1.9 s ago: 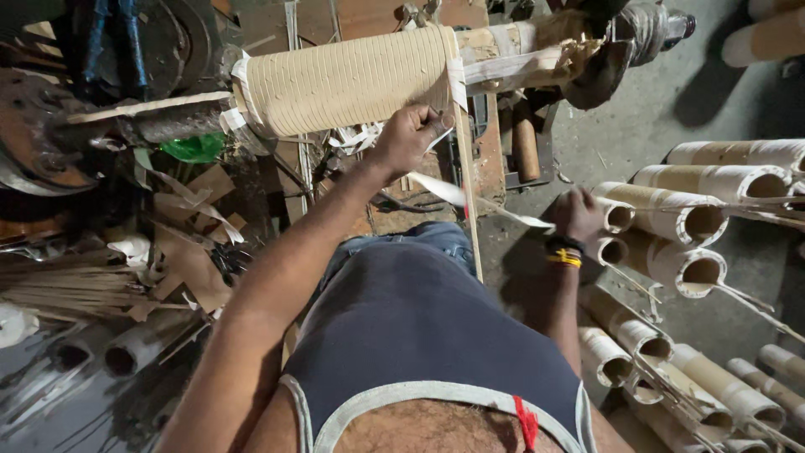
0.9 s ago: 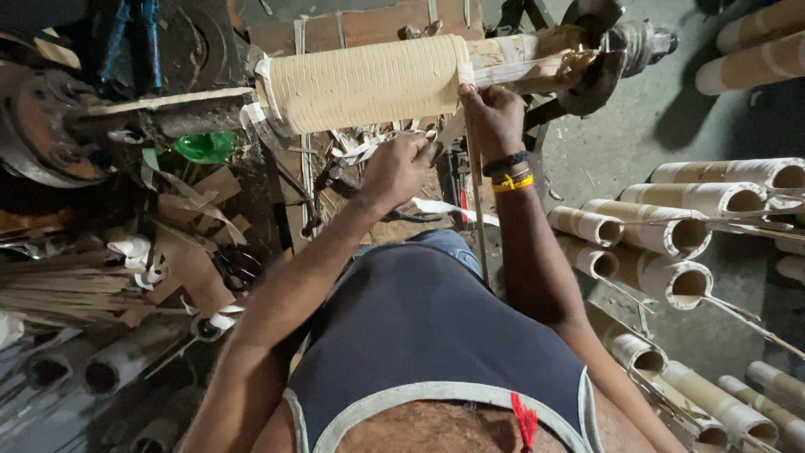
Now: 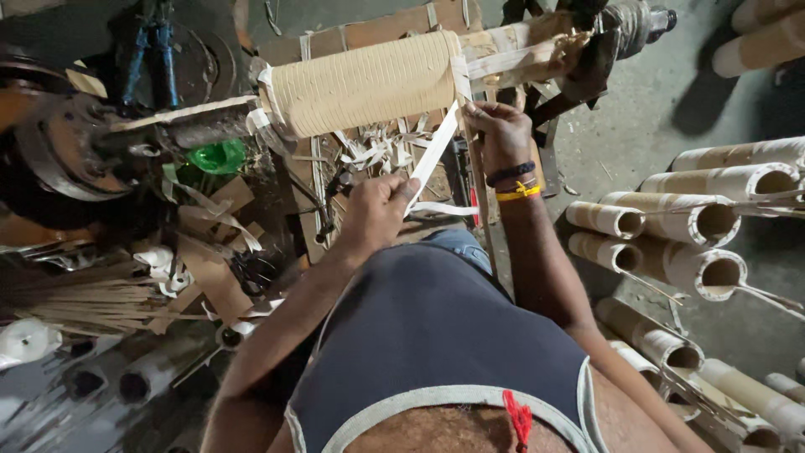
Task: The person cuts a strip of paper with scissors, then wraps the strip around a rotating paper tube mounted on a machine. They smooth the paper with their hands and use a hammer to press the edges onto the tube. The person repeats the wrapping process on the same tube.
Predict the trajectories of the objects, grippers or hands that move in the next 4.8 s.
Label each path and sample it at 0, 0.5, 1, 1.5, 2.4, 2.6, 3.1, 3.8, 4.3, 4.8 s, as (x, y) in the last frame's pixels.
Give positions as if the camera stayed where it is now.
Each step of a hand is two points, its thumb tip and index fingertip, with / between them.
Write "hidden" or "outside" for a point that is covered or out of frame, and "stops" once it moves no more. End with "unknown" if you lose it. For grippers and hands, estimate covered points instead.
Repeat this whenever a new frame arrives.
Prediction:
long white paper strip: (425, 166) (430, 170) (490, 182) (527, 166) (440, 185) (508, 238) (440, 188) (445, 166) (474, 168) (516, 193)
left hand: (413, 183)/(410, 193) (417, 206)/(414, 219) (510, 221)/(501, 229) (572, 217)/(560, 220) (469, 139)/(468, 149) (464, 137)/(458, 159) (435, 170)/(425, 191) (443, 175)/(437, 195) (490, 190)/(482, 212) (530, 232)/(510, 227)
right hand: (470, 109)/(469, 103) (466, 115)/(465, 107) (453, 140)/(459, 118) (468, 138)/(466, 124) (439, 178)/(413, 196) (513, 190)/(483, 196) (623, 204)/(614, 189) (482, 167)/(483, 170) (473, 180)/(481, 157) (482, 161)/(483, 148)

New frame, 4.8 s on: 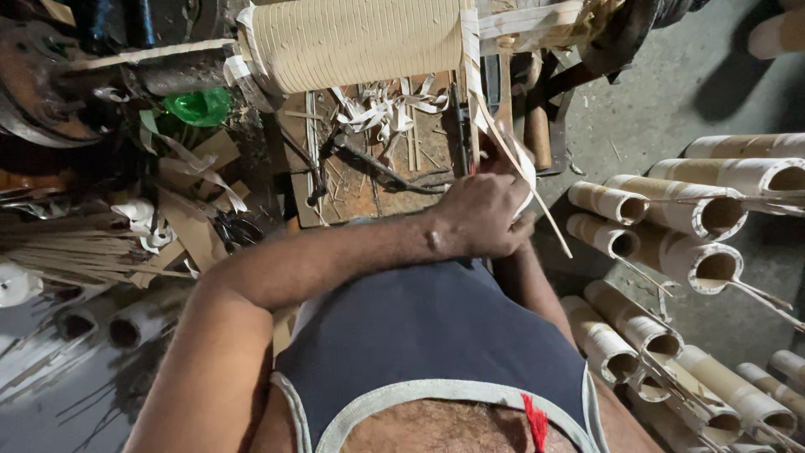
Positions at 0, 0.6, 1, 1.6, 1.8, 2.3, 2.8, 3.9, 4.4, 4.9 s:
long white paper strip: (522, 170) (575, 176) (455, 249) (617, 301) (653, 311) (640, 243) (551, 209) (483, 129) (470, 154) (430, 220)
left hand: (532, 214)/(511, 207) (483, 92)/(475, 92) (510, 80)/(499, 79) (524, 72)/(502, 87) (521, 75)/(509, 86) (512, 77)/(514, 80) (480, 90)/(479, 95) (481, 104)/(474, 102) (507, 88)/(498, 92) (505, 121)/(508, 129)
right hand: (488, 131)/(491, 116) (670, 212)/(643, 183) (482, 367)/(464, 328) (679, 452)/(707, 404) outside/(748, 412) (697, 300)/(704, 269) (627, 158)/(628, 140) (486, 136)/(503, 133) (441, 186)/(449, 190) (403, 262)/(409, 260)

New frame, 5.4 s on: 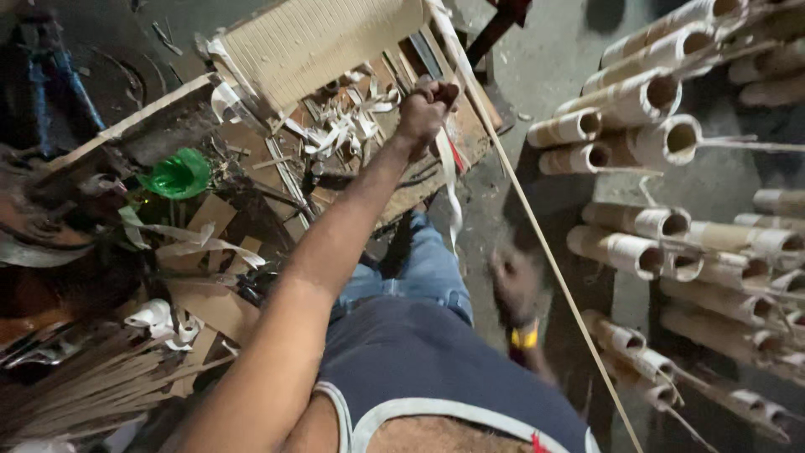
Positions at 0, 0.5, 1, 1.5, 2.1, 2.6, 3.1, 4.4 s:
long white paper strip: (448, 164) (457, 119) (458, 133) (452, 129) (461, 151) (452, 169) (450, 126) (601, 121)
left hand: (456, 91)/(467, 81) (490, 108)/(493, 100) (458, 101)/(468, 95) (446, 127)/(443, 116) (451, 128)/(446, 111) (440, 121)/(443, 117) (448, 138)/(449, 124) (709, 232)/(689, 227)
right hand: (488, 248)/(490, 249) (452, 56)/(439, 65) (457, 101)/(461, 102) (462, 108)/(475, 102) (445, 192)/(446, 183) (484, 188)/(473, 191) (456, 95)/(451, 92) (461, 101)/(454, 100)

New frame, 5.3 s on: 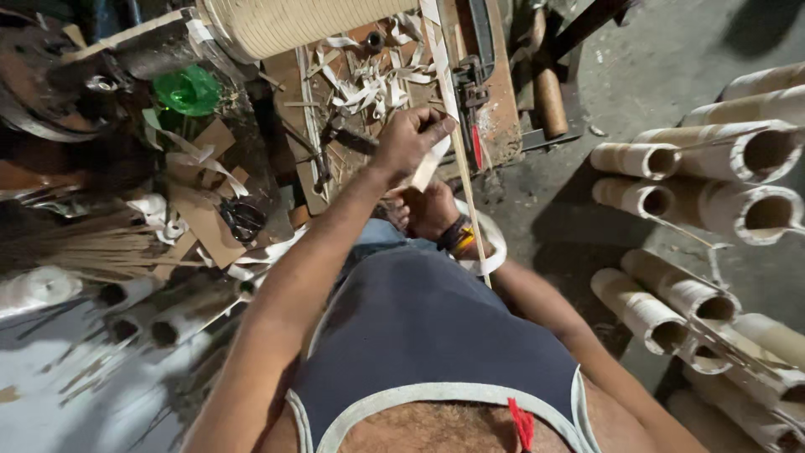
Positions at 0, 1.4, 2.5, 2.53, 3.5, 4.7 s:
long white paper strip: (430, 166) (453, 120) (440, 162) (441, 164) (517, 170) (439, 168)
left hand: (457, 122)/(451, 129) (465, 113)/(457, 116) (439, 188)/(435, 194) (442, 192)/(438, 203) (451, 92)/(450, 108) (447, 152)/(442, 159)
right hand: (425, 164)/(395, 186) (461, 91)/(458, 86) (462, 117)/(457, 102) (462, 119)/(458, 104) (460, 126)/(444, 122) (464, 128)/(459, 130)

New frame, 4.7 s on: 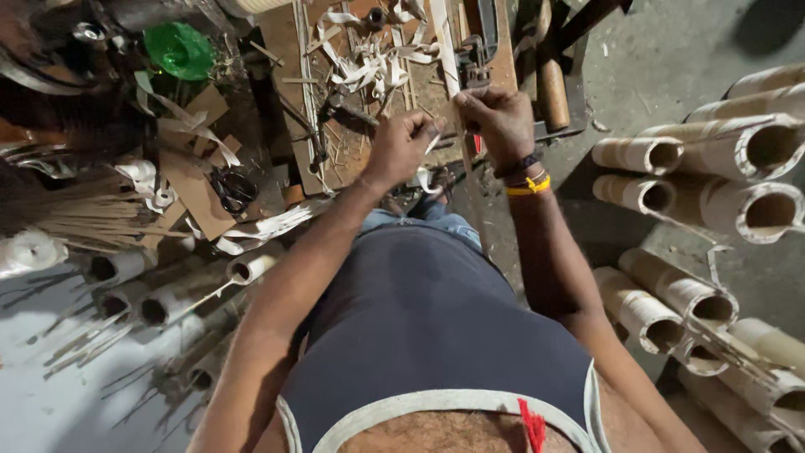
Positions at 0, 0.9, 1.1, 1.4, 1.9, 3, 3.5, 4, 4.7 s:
long white paper strip: (435, 138) (449, 133) (463, 133) (466, 131) (502, 144) (458, 148) (484, 140) (470, 139) (471, 154)
left hand: (444, 122)/(439, 130) (454, 156)/(442, 169) (474, 159)/(467, 172) (495, 163)/(487, 167) (530, 185)/(522, 179) (464, 94)/(467, 47) (490, 142)/(495, 141) (471, 156)/(485, 143) (476, 95)/(475, 104)
right hand: (462, 95)/(457, 99) (481, 123)/(471, 119) (472, 149)/(471, 117) (467, 143)/(475, 112) (484, 148)/(474, 133) (439, 195)/(435, 162) (466, 172)/(476, 153) (477, 111)/(468, 109) (480, 146)/(499, 150)

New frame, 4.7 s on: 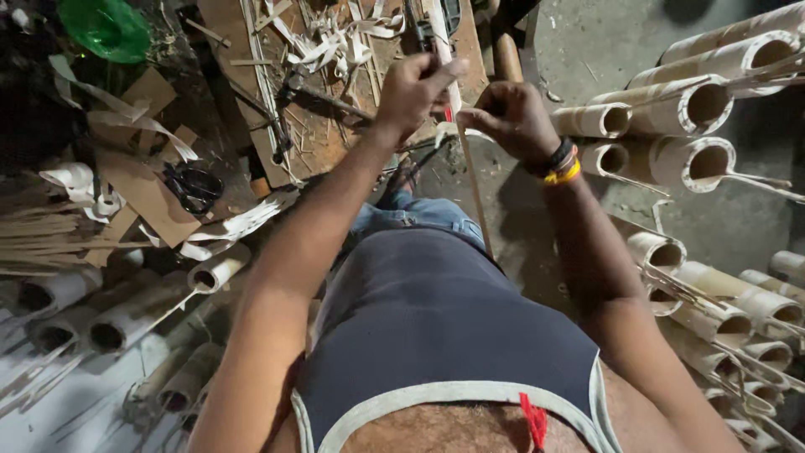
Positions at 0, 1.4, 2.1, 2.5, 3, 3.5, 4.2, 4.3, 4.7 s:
long white paper strip: (453, 126) (366, 218) (357, 213) (375, 203) (443, 149) (455, 121) (458, 125) stops
left hand: (454, 63)/(452, 73) (454, 126)/(454, 129) (453, 137)/(454, 143) (470, 137)/(472, 143) (374, 132)/(371, 135) (464, 96)/(454, 105) (457, 103)/(451, 111) stops
right hand: (462, 116)/(480, 119) (292, 360)/(286, 343) (456, 119)/(473, 125) (471, 116)/(450, 107) (462, 124)/(455, 122) (457, 126)/(459, 132) stops

